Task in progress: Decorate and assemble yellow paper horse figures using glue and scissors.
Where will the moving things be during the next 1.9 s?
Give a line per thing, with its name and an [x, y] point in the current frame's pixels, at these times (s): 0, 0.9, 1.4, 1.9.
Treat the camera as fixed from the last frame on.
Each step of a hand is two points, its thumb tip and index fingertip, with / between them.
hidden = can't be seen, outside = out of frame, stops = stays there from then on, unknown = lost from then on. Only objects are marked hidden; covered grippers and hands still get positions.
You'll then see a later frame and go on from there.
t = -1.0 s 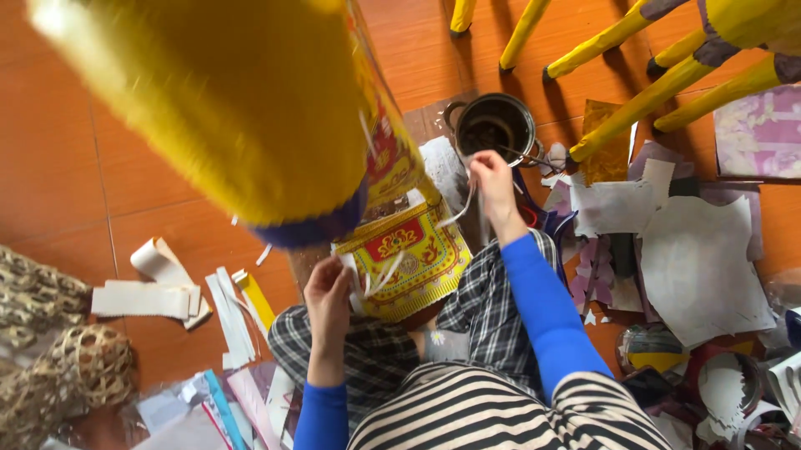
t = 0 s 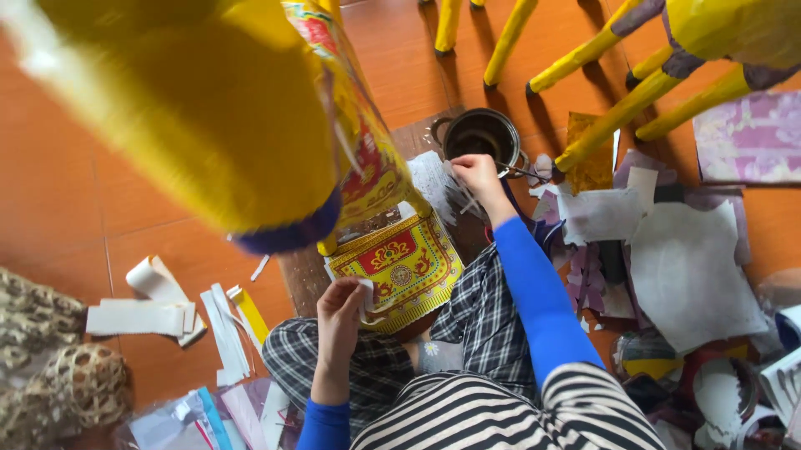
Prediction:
white paper strip: [367, 297] [360, 324] [318, 325] hidden
thin white paper strips: [461, 191] [377, 295] [419, 273] [375, 236]
left hand: [360, 285]/[363, 277] [374, 293]/[381, 274] [322, 275]/[322, 254] [238, 197]/[208, 177]
right hand: [454, 169]/[451, 164] [399, 285]/[374, 284] [425, 240]/[413, 239] [367, 160]/[357, 135]

